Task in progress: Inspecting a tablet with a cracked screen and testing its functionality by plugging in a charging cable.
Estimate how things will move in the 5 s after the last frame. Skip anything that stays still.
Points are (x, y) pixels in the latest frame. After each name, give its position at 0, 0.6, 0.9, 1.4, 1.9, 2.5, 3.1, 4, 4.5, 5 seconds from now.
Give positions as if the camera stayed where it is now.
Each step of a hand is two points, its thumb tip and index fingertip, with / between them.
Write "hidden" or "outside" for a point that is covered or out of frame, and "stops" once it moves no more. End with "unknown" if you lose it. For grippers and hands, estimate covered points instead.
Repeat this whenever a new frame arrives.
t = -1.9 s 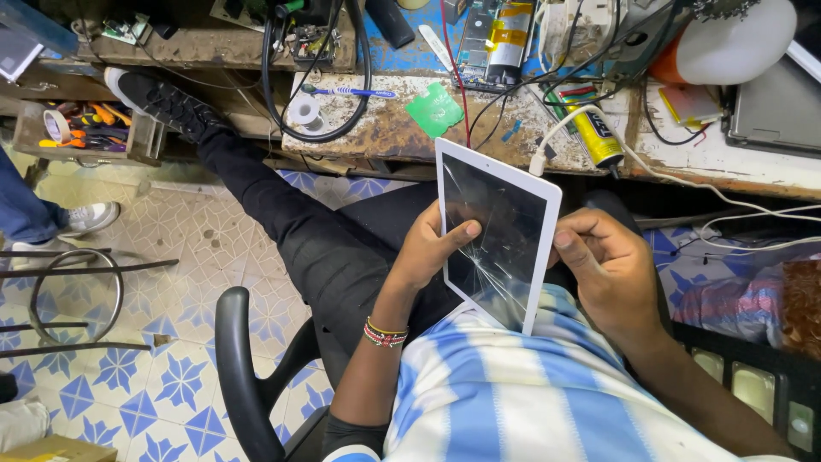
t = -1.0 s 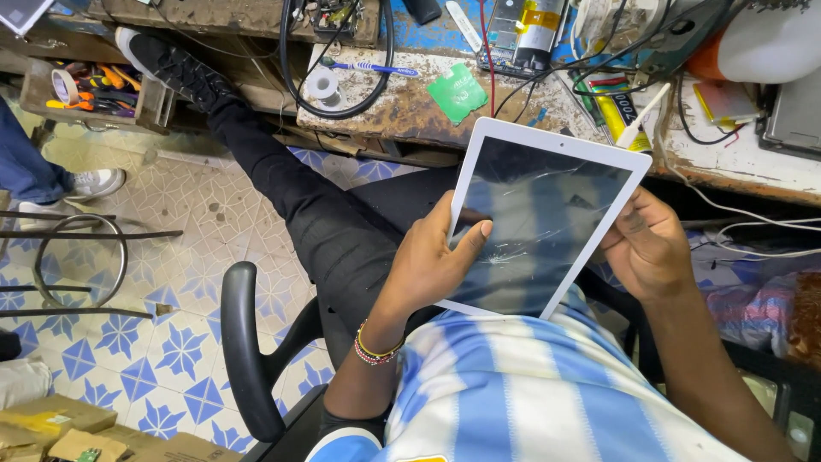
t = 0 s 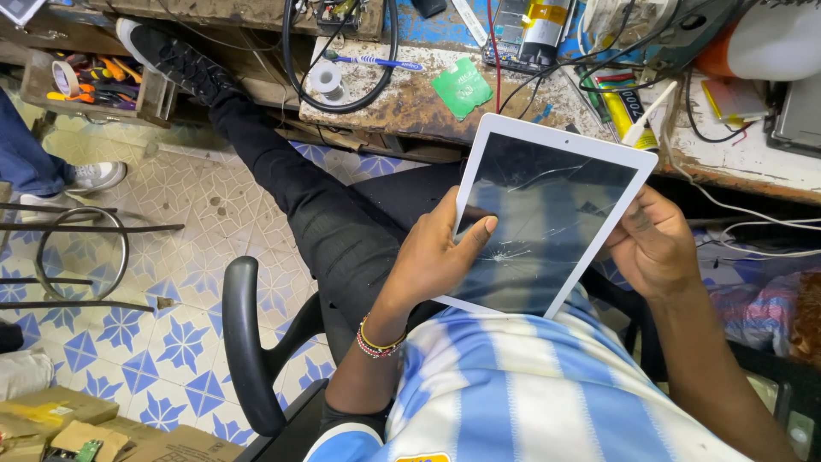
white tablet with cracked screen: (540, 219) (545, 222) (545, 224) (544, 227) (539, 226) (537, 225) (533, 227) (531, 227) (532, 228) (545, 236)
left hand: (493, 220)/(466, 229) (494, 227)/(466, 233) (498, 236)/(481, 225) (488, 245)/(478, 203) (487, 242)/(470, 223) (488, 241)/(469, 224) (493, 237)/(474, 220) (496, 235)/(474, 227) (492, 234)/(474, 232) (501, 239)/(494, 233)
right hand: (626, 209)/(612, 204) (631, 213)/(613, 202) (629, 214)/(611, 199) (623, 209)/(610, 191) (621, 208)/(606, 184) (622, 205)/(603, 184) (621, 211)/(604, 194) (619, 206)/(602, 193) (628, 209)/(607, 202) (598, 226)/(620, 200)

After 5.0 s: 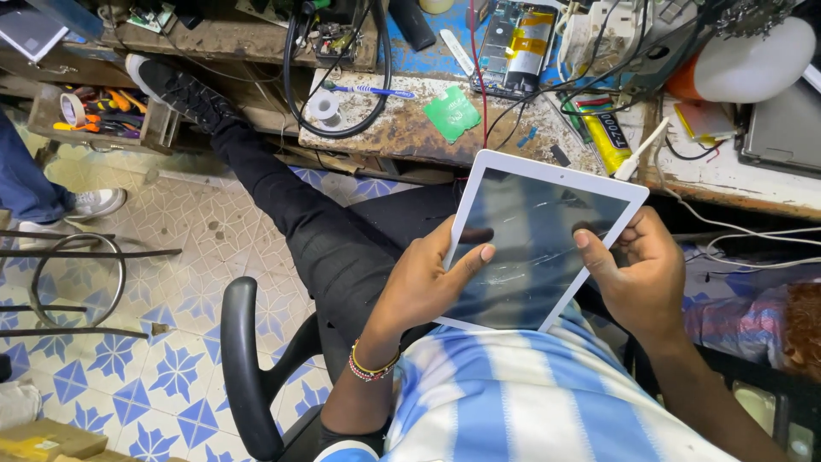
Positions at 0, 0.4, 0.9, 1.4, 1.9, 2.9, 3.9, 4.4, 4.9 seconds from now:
white tablet with cracked screen: (532, 246) (538, 248) (531, 244) (528, 241) (539, 247) (545, 252) (582, 265) (588, 296) (577, 301)
white charging cable: (653, 136) (653, 136) (653, 136) (651, 128) (670, 141) (683, 150) (817, 128) outside outside
left hand: (490, 248)/(484, 244) (486, 244)/(473, 261) (488, 238)/(458, 256) (491, 240)/(474, 255) (493, 246)/(481, 256) (494, 250)/(479, 260) (522, 262)/(505, 273) (506, 284)/(518, 277) (509, 288)/(522, 282)
right hand: (581, 236)/(601, 212) (585, 240)/(604, 211) (641, 220)/(627, 202) (624, 179)/(626, 171) (633, 176)/(631, 181) (642, 174)/(636, 181) (744, 177)/(715, 191) (733, 243)/(698, 240) (739, 289)/(693, 283)

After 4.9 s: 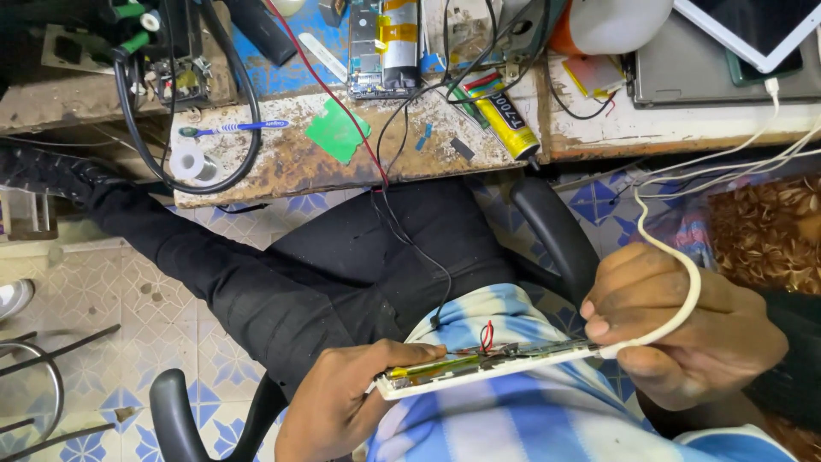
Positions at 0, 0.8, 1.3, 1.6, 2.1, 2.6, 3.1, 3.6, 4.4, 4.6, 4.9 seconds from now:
white tablet with cracked screen: (490, 366) (471, 328) (448, 316) (429, 307) (434, 294) stops
white charging cable: (693, 293) (628, 255) (548, 222) (496, 181) stops
left hand: (412, 379)/(432, 352) (415, 348)/(421, 334) (400, 342)/(403, 320) (394, 328)/(398, 311) (392, 314)/(388, 309) (393, 317)/(383, 320) (394, 314)/(377, 322) stops
right hand: (640, 350)/(597, 336) (574, 271)/(560, 264) (530, 218)/(523, 220) (529, 219)/(504, 231) (521, 234)/(499, 218) stops

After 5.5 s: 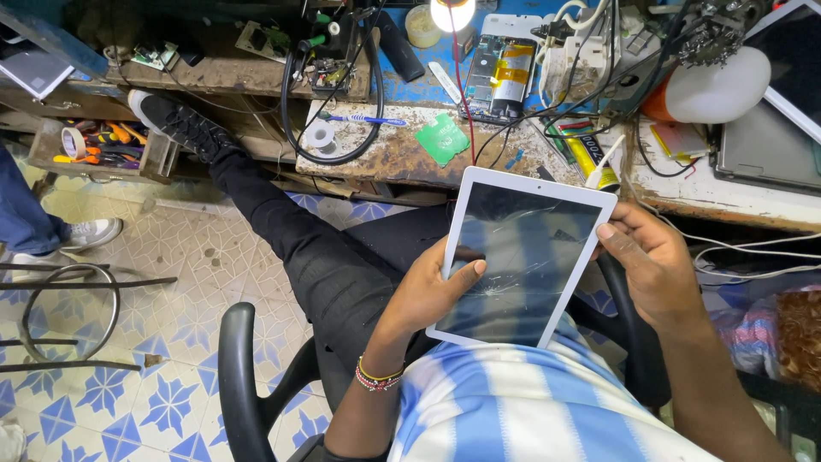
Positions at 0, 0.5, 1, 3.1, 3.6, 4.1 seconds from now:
white tablet with cracked screen: (520, 261) (520, 262) (523, 265) (486, 248) (498, 226) (502, 253)
left hand: (487, 261)/(470, 271) (491, 263)/(465, 272) (483, 273)/(484, 262) (415, 218)/(461, 255) (423, 215)/(455, 245) (427, 217)/(459, 251)
right hand: (604, 228)/(586, 214) (604, 229)/(590, 209) (603, 218)/(568, 205) unknown

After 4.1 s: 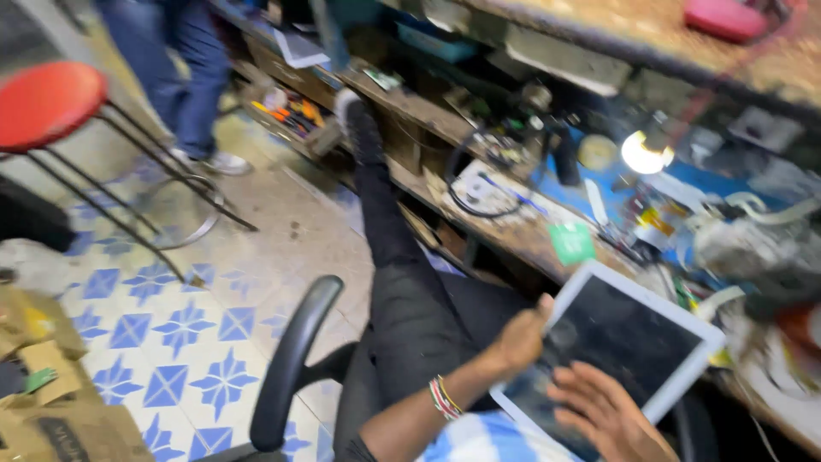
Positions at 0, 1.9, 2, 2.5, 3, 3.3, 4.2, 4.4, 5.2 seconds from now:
white tablet with cracked screen: (609, 363) (636, 388) (635, 384) (637, 382) (643, 396) (645, 397) (632, 383) (652, 388) (651, 405)
white charging cable: (726, 295) (726, 295) (726, 295) (726, 295) (726, 295) (726, 295) (726, 295) (726, 295) outside
left hand: (547, 298)/(556, 342) (574, 317)/(550, 355) (579, 318)/(550, 351) (587, 328)/(555, 350) (622, 363)/(592, 369) (623, 372)/(597, 372) (596, 337)/(559, 352) (624, 376)/(609, 353) (621, 389)/(632, 389)
right hand: (632, 416)/(580, 367) (716, 427)/(690, 432) (739, 428)/(712, 431) (702, 416)/(705, 402) (684, 403)/(699, 397) (686, 402)/(700, 400) (688, 398)/(683, 411) (704, 409)/(703, 414) outside

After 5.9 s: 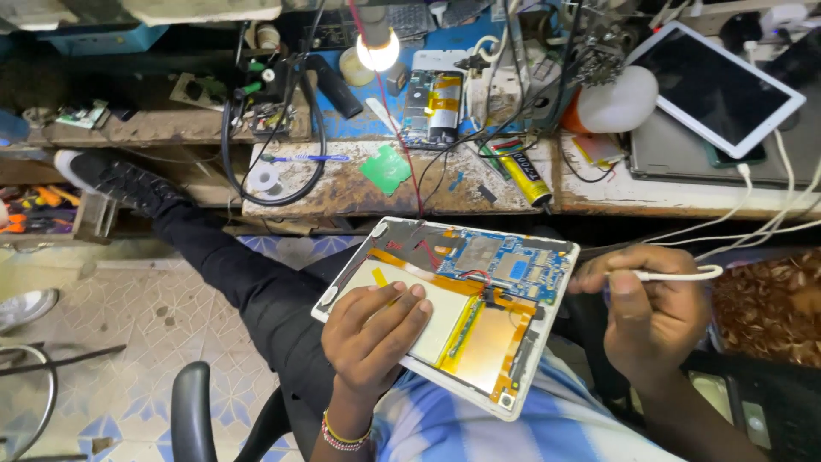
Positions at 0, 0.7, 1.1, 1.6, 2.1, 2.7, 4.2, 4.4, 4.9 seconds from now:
white tablet with cracked screen: (449, 311) (450, 264) (556, 212) (786, 75) (733, 53) (713, 66) (776, 70) outside (795, 88)
white charging cable: (699, 276) (689, 252) (820, 185) (748, 239) (753, 236) (744, 231) (733, 211) (702, 251) (702, 251)
left hand: (410, 321)/(426, 305) (436, 284)/(426, 283) (552, 213)/(530, 216) (782, 35)/(749, 66) outside/(679, 22) (721, 12)/(669, 30) (782, 6)/(727, 29) outside/(782, 71) (794, 25)/(715, 63)
right hand: (619, 271)/(600, 269) (717, 257)/(706, 259) outside (778, 157)/(784, 148) (795, 153)/(797, 139) (786, 153)/(785, 145) outside/(813, 148) outside (814, 157)/(793, 206)

